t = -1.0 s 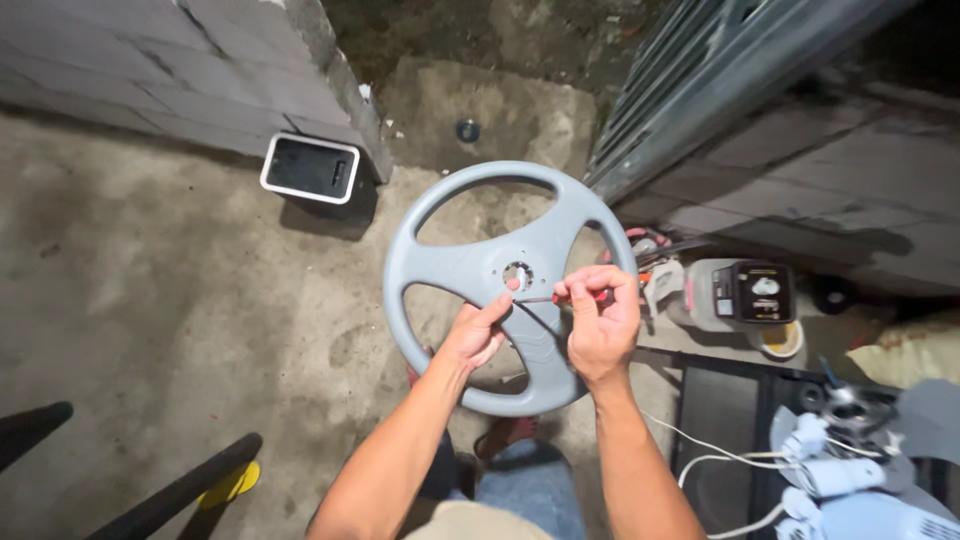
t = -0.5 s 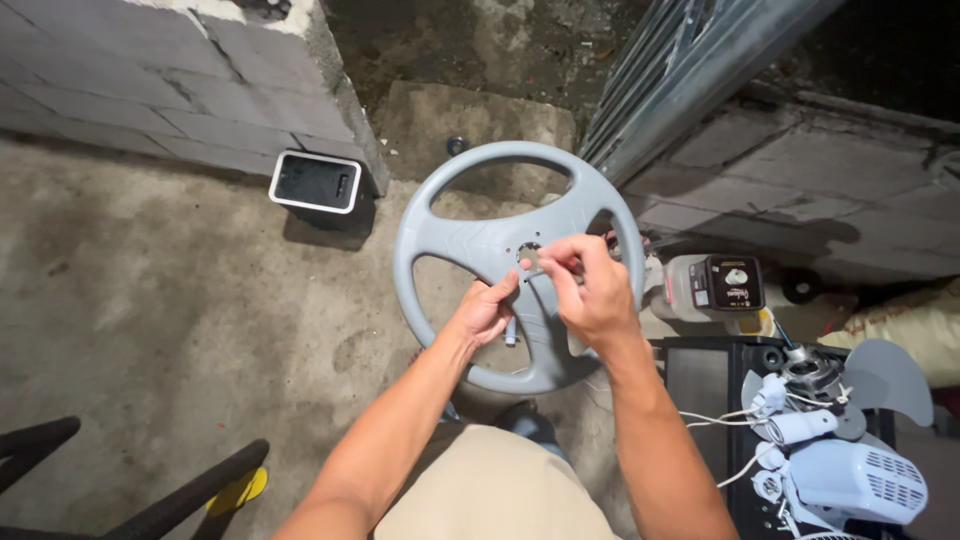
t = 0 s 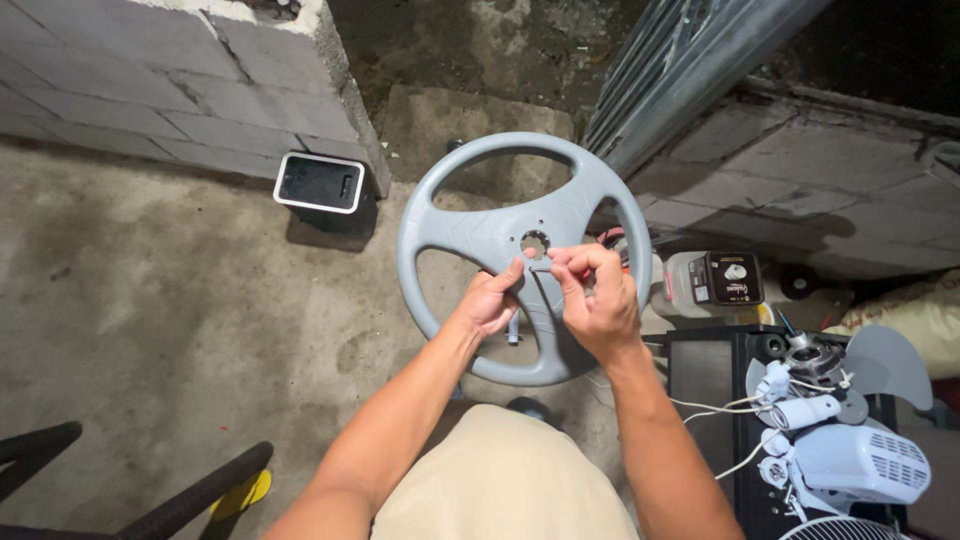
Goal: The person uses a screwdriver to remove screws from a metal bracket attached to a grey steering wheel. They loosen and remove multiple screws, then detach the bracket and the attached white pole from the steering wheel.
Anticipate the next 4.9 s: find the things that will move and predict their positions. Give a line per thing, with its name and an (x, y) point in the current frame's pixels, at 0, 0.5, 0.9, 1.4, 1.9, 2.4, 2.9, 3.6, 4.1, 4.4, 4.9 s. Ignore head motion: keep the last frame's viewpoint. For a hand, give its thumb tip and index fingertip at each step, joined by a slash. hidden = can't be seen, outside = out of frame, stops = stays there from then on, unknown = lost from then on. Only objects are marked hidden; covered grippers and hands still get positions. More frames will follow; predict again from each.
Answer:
grey steering wheel: (526, 255) (530, 261) (531, 263) (536, 263) (538, 272) (533, 273) (539, 277) (548, 271) (549, 264) (550, 269) (544, 270)
red-handled screwdriver: (562, 272) (564, 292) (565, 287) (555, 286) (548, 285) (544, 282) (550, 283) (581, 313) (548, 296) (649, 296) (760, 428)
left hand: (516, 259)/(535, 252) (521, 261)/(537, 256) (532, 273)/(540, 261) (531, 272)/(542, 262) (533, 281)/(539, 283) (488, 253)/(534, 274) (496, 259)/(534, 279) (490, 242)/(542, 277) (496, 241)/(540, 272) (507, 247)/(547, 267) (503, 251)/(539, 270)
right hand: (555, 266)/(575, 261) (553, 295)/(576, 299) (562, 269)/(582, 272) (578, 255)/(588, 239) (522, 319)/(545, 273) (520, 314)/(545, 274) (519, 314)/(553, 277) (512, 298)/(517, 301) (543, 294)/(543, 285) (636, 288)/(643, 286) (741, 417)/(748, 426)

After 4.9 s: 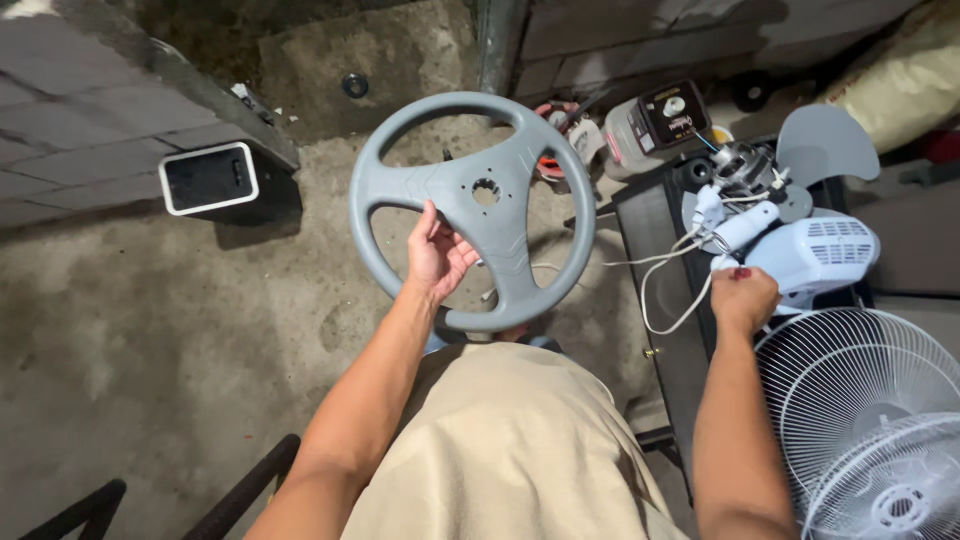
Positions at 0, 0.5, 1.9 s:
grey steering wheel: (477, 204) (475, 211) (352, 195)
red-handled screwdriver: (741, 274) hidden (412, 161)
left hand: (427, 201)/(473, 205) (422, 210)/(468, 211) (310, 206)/(351, 203)
right hand: (721, 272)/(730, 277) (715, 293)/(725, 295) (392, 180)/(409, 152)

